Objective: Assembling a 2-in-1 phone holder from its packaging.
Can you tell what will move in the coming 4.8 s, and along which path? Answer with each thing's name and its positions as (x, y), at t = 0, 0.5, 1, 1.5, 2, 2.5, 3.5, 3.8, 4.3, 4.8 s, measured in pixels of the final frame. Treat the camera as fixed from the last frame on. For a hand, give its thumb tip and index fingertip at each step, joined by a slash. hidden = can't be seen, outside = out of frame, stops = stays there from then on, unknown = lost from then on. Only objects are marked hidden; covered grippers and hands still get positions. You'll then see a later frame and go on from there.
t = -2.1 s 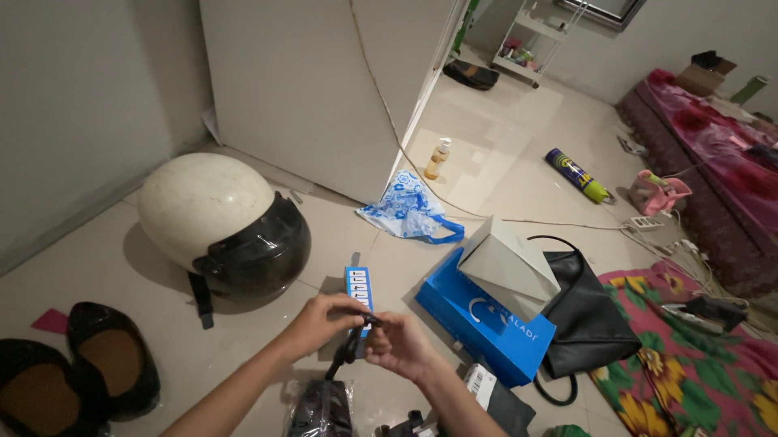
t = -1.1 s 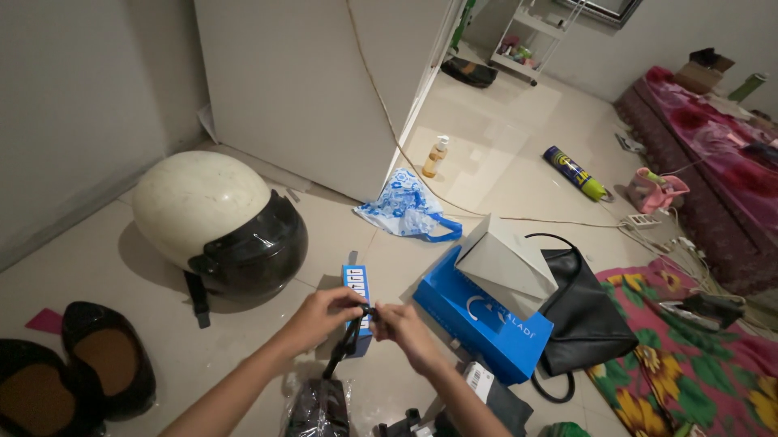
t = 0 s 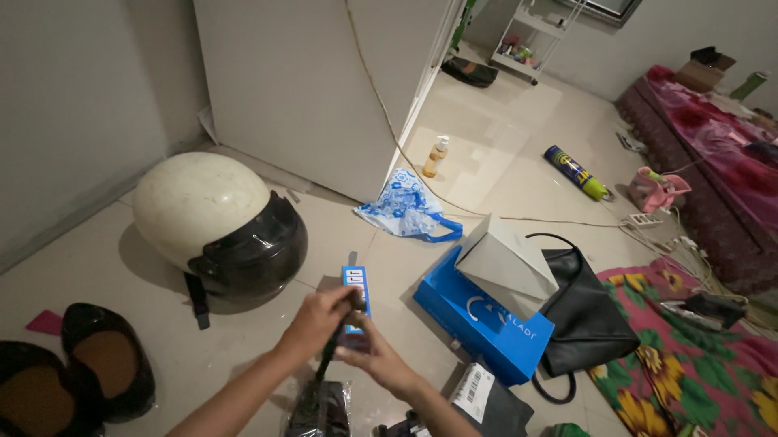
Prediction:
black phone holder arm with ball tip: (331, 346) (356, 337) (374, 333) (375, 354) (352, 344) (348, 352) (344, 353) (345, 353) (346, 337) (348, 335)
black phone clamp: (397, 427) (397, 427) (397, 427) (397, 427) (397, 427) (397, 427) (400, 387) (405, 329) (405, 280) (405, 271)
left hand: (351, 304)/(357, 291) (359, 271)/(362, 279) (353, 274)/(361, 275) (356, 282)/(359, 281) (365, 301)/(363, 280) (366, 320)/(365, 299) (356, 314)/(356, 289) (359, 296)/(370, 295) (366, 299)/(372, 302) (362, 308)/(368, 312)
right hand: (345, 345)/(352, 315) (354, 325)/(347, 320) (379, 311)/(363, 318) (372, 324)/(360, 326) (359, 320)/(348, 320) outside/(383, 404) (387, 377)/(389, 371) (389, 332)/(394, 312) (409, 288)/(391, 284) (411, 294)/(400, 293)

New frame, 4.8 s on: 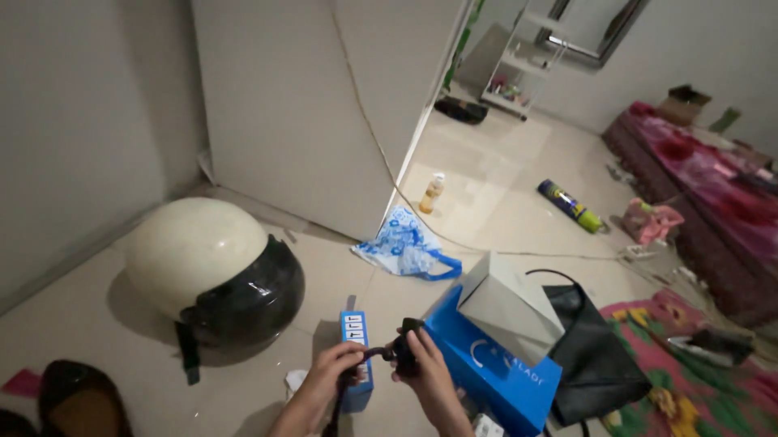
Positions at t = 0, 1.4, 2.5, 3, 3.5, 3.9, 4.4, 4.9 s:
black phone holder arm with ball tip: (342, 386) (346, 378) (367, 369) (374, 388) (374, 388) (374, 390) (357, 398) (353, 401)
black phone clamp: (406, 347) (397, 375) (421, 342) (443, 350) (444, 350) (431, 347) (428, 338) (434, 332)
left hand: (357, 352)/(365, 356) (370, 397)/(368, 382) (393, 337)/(405, 328) (371, 338)/(376, 332) (364, 325)/(377, 333) (355, 332)/(380, 335) (356, 365)/(381, 355) (352, 414)/(375, 406)
right hand: (413, 335)/(401, 331) (399, 407)/(388, 354) (421, 349)/(421, 315) (407, 367)/(432, 333) (406, 367)/(432, 334) (440, 375)/(424, 311) (429, 341)/(414, 317) (399, 333)/(420, 323)

